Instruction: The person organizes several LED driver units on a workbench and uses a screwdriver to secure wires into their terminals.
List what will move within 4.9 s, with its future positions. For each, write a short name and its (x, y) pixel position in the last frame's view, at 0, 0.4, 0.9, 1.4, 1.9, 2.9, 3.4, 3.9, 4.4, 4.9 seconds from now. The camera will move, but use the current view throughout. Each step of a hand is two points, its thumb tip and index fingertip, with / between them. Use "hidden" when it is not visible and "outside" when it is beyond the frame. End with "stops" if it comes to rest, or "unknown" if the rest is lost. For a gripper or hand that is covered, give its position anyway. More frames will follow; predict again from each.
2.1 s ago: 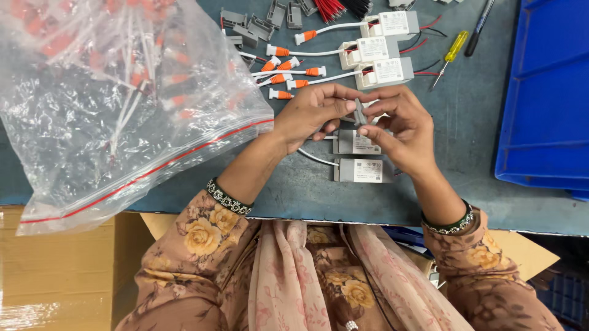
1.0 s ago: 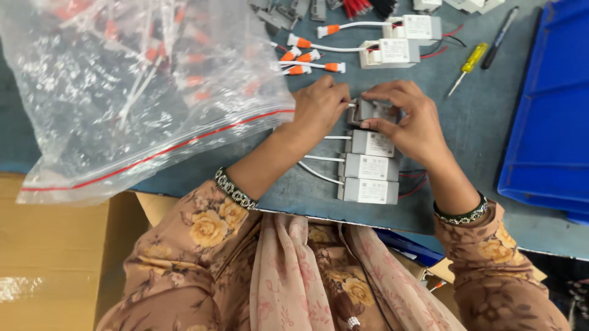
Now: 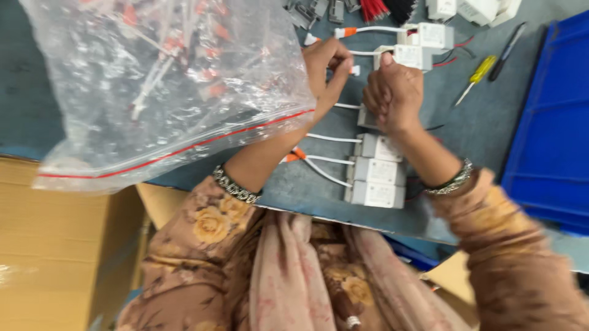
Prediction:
LED driver with orange connector: (405, 57) (405, 57) (405, 57) (405, 57) (406, 51) (402, 95) (395, 95) (401, 104) (411, 106) (404, 117)
grey plastic terminal cover: hidden hidden hidden (335, 83) (430, 47) (389, 92) (388, 93) (387, 102) (386, 112) (386, 112)
left hand: (350, 61)/(346, 61) (348, 42)/(347, 47) (350, 44)/(349, 52) (318, 16)/(355, 28) (384, 58)/(383, 37) (359, 85)/(364, 85) (361, 82)/(365, 85) (365, 93)/(362, 85) (321, 29)/outside (325, 15)/outside
right hand: (389, 46)/(392, 89) (486, 19)/(453, 70) (390, 36)/(392, 61) (334, 102)/(334, 66) (415, 67)/(427, 32) (384, 108)/(391, 78) (384, 109)/(389, 80) (414, 33)/(407, 82) (445, 59)/(436, 84) (397, 133)/(402, 115)

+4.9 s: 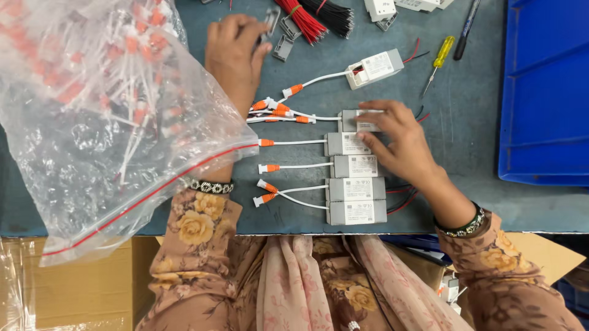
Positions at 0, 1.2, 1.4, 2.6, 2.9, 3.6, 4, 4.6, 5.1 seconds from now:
LED driver with orange connector: (375, 68) (375, 68) (375, 68) (375, 68) (358, 81) (354, 81) (355, 80) (360, 70) (359, 78)
grey plastic terminal cover: hidden (341, 66) (382, 46) (360, 76) (350, 77) (345, 82) (344, 81) (346, 86) (346, 86)
left hand: (270, 51)/(267, 31) (324, 86)/(308, 36) (335, 77)/(330, 57) (353, 70)/(353, 61) (332, 81)/(326, 74) (326, 80)/(324, 77) (326, 80)/(324, 77) (321, 75)/(321, 71) (323, 84)/(321, 79)
right hand: (361, 136)/(360, 119) (347, 68)/(342, 46) (378, 54)/(376, 30) (368, 88)/(358, 65) (359, 88)/(349, 64) (356, 92)/(345, 70) (355, 90)/(348, 73) outside outside/(402, 38)

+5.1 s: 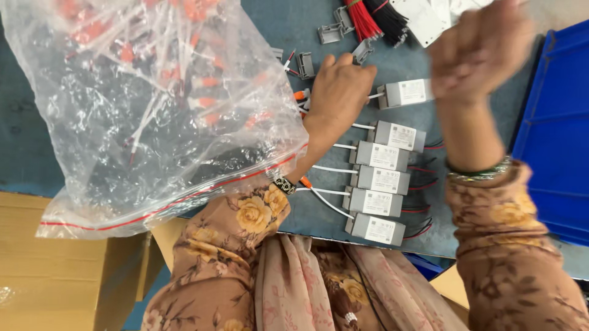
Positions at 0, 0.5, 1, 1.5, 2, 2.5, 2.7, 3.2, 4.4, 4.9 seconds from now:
LED driver with orange connector: (378, 230) (378, 230) (378, 230) (391, 237) (375, 245) (429, 249) (492, 293) outside hidden hidden
LED driver with orange connector: (375, 203) (375, 203) (382, 205) (388, 207) (395, 209) (449, 213) (508, 256) hidden hidden hidden
LED driver with orange connector: (384, 180) (384, 180) (384, 180) (410, 187) hidden hidden hidden hidden hidden hidden
LED driver with orange connector: (382, 156) (382, 156) (382, 156) (382, 156) (417, 149) hidden hidden hidden hidden hidden
LED driver with orange connector: (400, 137) (400, 137) (398, 133) (391, 126) (397, 128) hidden hidden hidden hidden hidden
LED driver with orange connector: (407, 93) (407, 97) (413, 104) (408, 103) (411, 108) hidden hidden hidden hidden hidden
left hand: (364, 91)/(363, 85) (368, 109)/(366, 86) (355, 108)/(358, 99) (346, 101)/(345, 92) (359, 112)/(359, 92) (471, 166)/(480, 130) (453, 190)/(462, 173) (363, 201)/(365, 194) (373, 189)/(372, 184) (369, 180)/(368, 175)
right hand: (477, 16)/(457, 62) (419, 82)/(417, 82) (326, 205)/(343, 149) (339, 186)/(338, 152) (371, 156)/(376, 132) (472, 156)/(473, 156) (547, 219)/(550, 230) outside (455, 252)/(448, 225) (431, 28)/(427, 26)

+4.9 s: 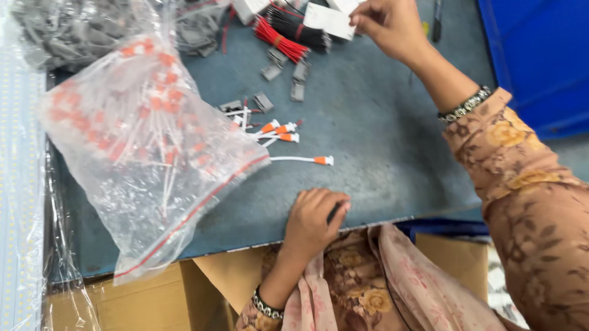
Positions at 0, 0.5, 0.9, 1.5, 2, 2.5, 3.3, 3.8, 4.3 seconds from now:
white LED driver with red and black leads: hidden hidden hidden (362, 61) (361, 154) (365, 154) (372, 164) (356, 196) (355, 195)
white LED driver with red and black leads: hidden hidden hidden (380, 47) (381, 138) (389, 153) (389, 152) (351, 173) (353, 169)
white LED driver with red and black leads: hidden hidden hidden (397, 49) (385, 176) (423, 157) (408, 137) (353, 146) (349, 145)
left hand: (346, 205)/(344, 200) (355, 208)/(350, 202) (356, 208)/(352, 195) (350, 210)/(345, 200) (368, 207)/(350, 177) (364, 203)/(352, 176) (389, 219)/(377, 186) (338, 228)/(335, 212) (309, 220)/(304, 212)
right hand: (354, 20)/(351, 17) outside outside (399, 69)/(359, 14) (408, 157)/(372, 155) (446, 160)/(431, 138) (392, 182)/(405, 123) (354, 212)/(343, 141) outside

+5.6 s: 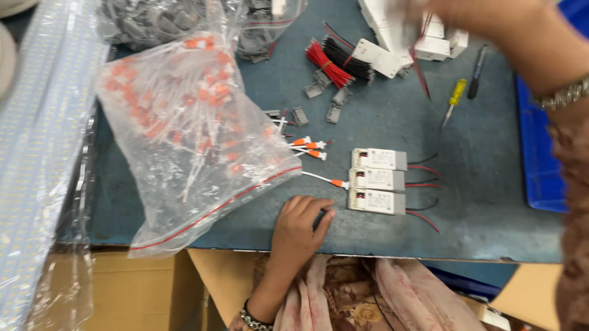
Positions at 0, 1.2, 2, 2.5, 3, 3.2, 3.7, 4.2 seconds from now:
white LED driver with red and black leads: hidden (394, 99) (376, 122) stops
white LED driver with red and black leads: (278, 7) (278, 7) (278, 7) outside (336, 30) (377, 52) (390, 104) (390, 104)
white LED driver with red and black leads: (377, 58) (377, 58) (377, 58) (377, 58) (377, 58) (377, 58) (374, 54) (405, 48)

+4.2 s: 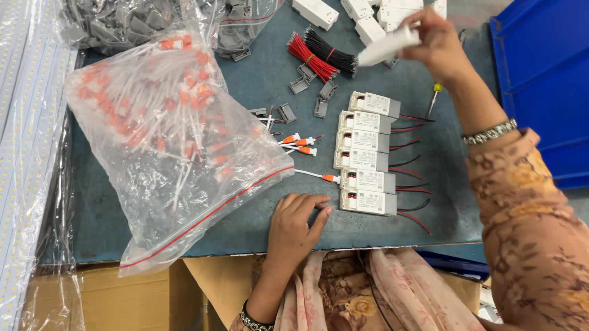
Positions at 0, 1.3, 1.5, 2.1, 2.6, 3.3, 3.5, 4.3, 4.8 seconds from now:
white LED driver with red and black leads: (375, 104) (375, 104) (375, 104) (375, 104) (375, 104) (375, 104) (375, 104) (375, 104) (364, 97)
white LED driver with red and black leads: (388, 46) (388, 94) (388, 94) (388, 94) (388, 94) (388, 94) (388, 94) (388, 94) (363, 82)
white LED driver with red and black leads: hidden hidden hidden (372, 240) (380, 261) (359, 213) stops
left hand: (329, 210)/(326, 200) (328, 209)/(325, 200) (326, 211)/(323, 199) (368, 260)/(379, 241) (380, 277)/(380, 256) (349, 196)/(333, 183) (359, 238)/(358, 214) (357, 200)/(348, 165) (339, 97)/(335, 85)

